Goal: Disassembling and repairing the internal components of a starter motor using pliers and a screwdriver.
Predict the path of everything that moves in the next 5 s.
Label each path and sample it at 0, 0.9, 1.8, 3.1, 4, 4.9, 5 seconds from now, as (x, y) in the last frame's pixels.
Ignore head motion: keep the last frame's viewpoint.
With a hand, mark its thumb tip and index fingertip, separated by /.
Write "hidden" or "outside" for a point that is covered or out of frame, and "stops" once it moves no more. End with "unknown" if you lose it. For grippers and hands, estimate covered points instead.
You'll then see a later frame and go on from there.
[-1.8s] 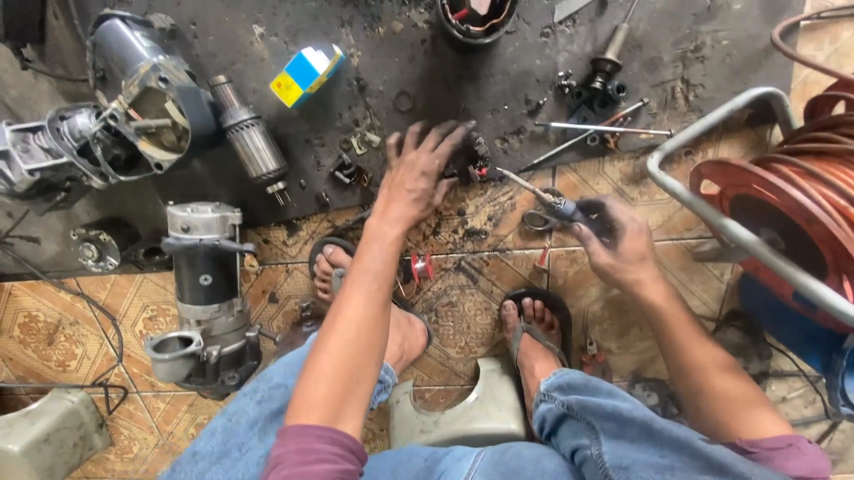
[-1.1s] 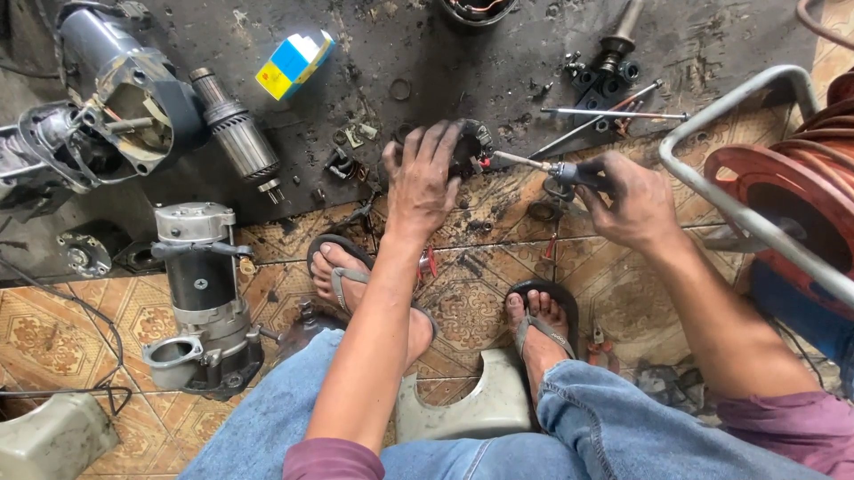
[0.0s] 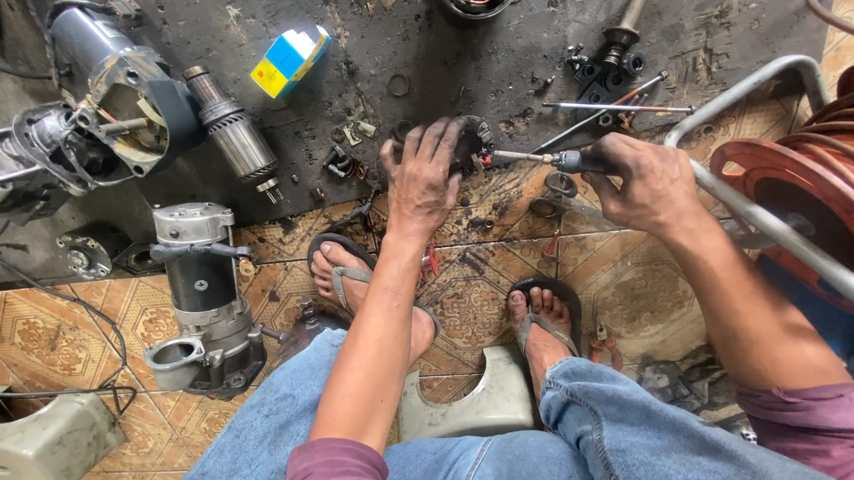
red spool of solder wire: (430, 260) (430, 260) (430, 260) (417, 261) (419, 257) (362, 258) (352, 239)
left hand: (456, 178)/(459, 120) (452, 178)/(459, 116) (452, 176)/(461, 117) (408, 270)/(390, 256) (365, 225)/(364, 231) (346, 244)/(349, 241) unknown

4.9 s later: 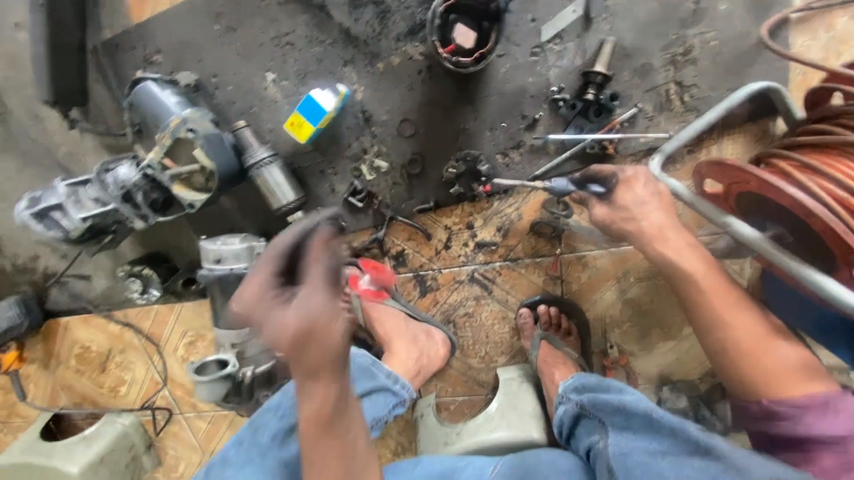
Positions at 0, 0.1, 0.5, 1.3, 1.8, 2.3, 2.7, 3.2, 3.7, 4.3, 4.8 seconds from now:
red spool of solder wire: (370, 280) (360, 263) (316, 180) (328, 183) (328, 184) (328, 184) (329, 185) (330, 188) stops

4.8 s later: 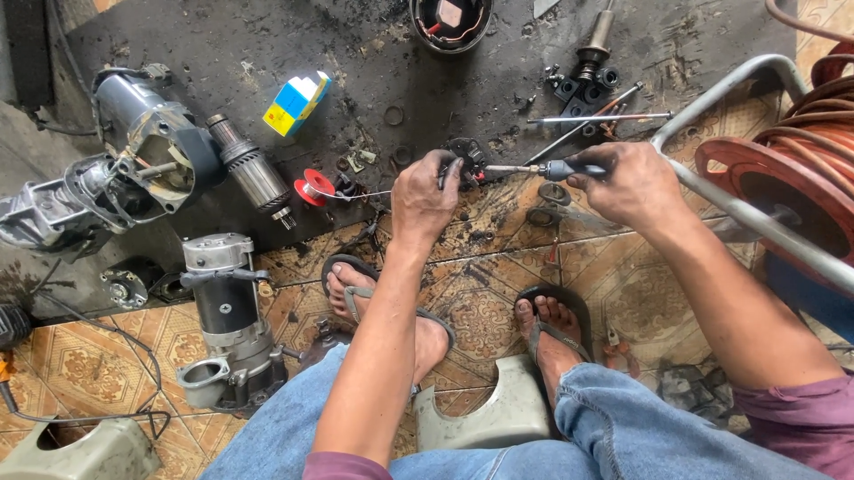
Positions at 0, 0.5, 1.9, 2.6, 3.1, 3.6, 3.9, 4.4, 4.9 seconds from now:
left hand: (457, 163)/(454, 163) (460, 166)/(457, 166) (452, 171)/(449, 169) (454, 174)/(452, 171) (455, 174)/(452, 171) (457, 172)/(454, 170) (459, 173)/(458, 171) (463, 172)/(460, 170) (446, 208)/(443, 204)

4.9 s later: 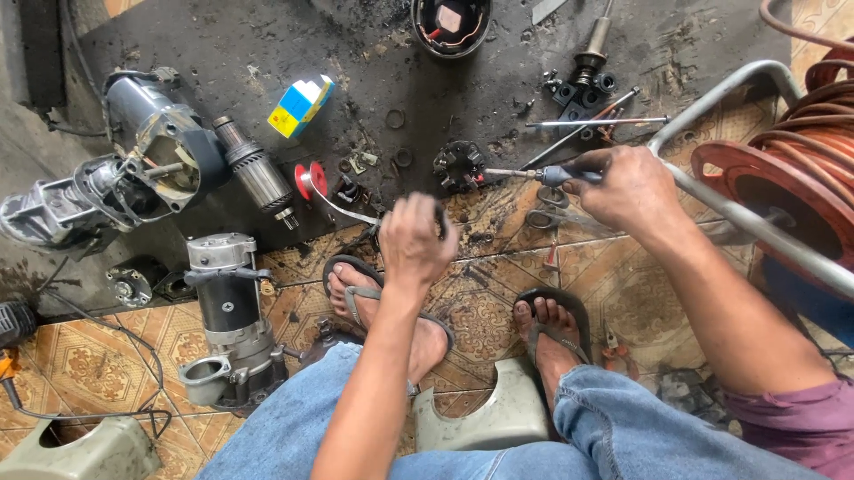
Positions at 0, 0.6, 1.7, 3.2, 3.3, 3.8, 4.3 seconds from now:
black-handled scissors: (556, 215) (554, 210) (393, 215) (397, 159) (398, 154) (443, 177) (459, 174)
left hand: (446, 210)/(443, 207) (546, 227)/(556, 211) (372, 239)/(382, 206) (423, 175)/(413, 168) (425, 174)/(415, 171) (443, 185)/(446, 175) (455, 182)/(459, 172)

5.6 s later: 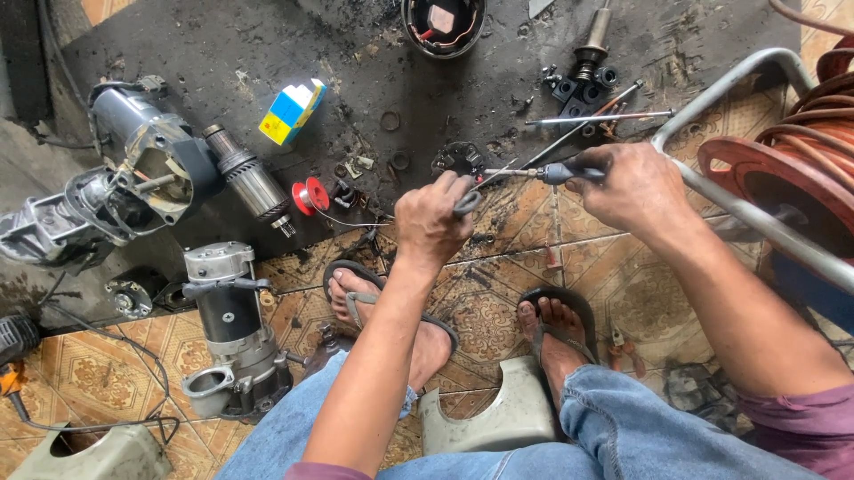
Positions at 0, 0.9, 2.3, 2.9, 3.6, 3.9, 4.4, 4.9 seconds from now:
black-handled scissors: (476, 189) (442, 178) (465, 188) (456, 187) (430, 171) (361, 166) (422, 231) (469, 282)
left hand: (464, 197)/(469, 188) (442, 190)/(441, 180) (454, 195)/(464, 185) (445, 187)/(456, 178) (435, 181)/(442, 171) (385, 171)/(382, 196) (435, 256)/(420, 283) (416, 255)/(408, 254)

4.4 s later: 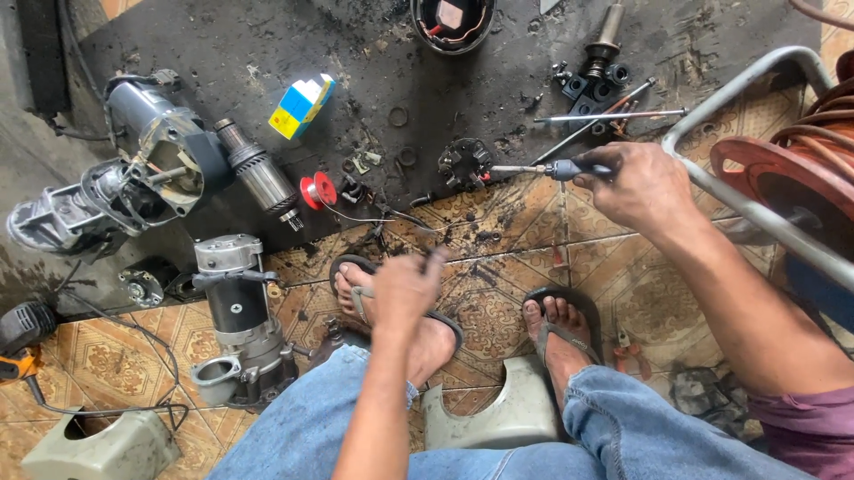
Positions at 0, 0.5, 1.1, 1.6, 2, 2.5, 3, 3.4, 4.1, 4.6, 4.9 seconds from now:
red spool of solder wire: (318, 191) (318, 191) (318, 191) (323, 156) (328, 157) (330, 154) (332, 151) stops
black-handled scissors: (428, 226) (473, 278) stops
left hand: (440, 252)/(425, 279) (422, 250)/(414, 249) (441, 216)/(438, 213) (460, 163)/(460, 161) stops
right hand: (590, 177)/(580, 167) (592, 179)/(582, 170) (593, 179)/(586, 169) (587, 191)/(588, 176) (582, 195)/(580, 185) (585, 184)/(578, 169) (585, 186)/(579, 170) (590, 182)/(581, 164) (582, 188)/(582, 180) stops

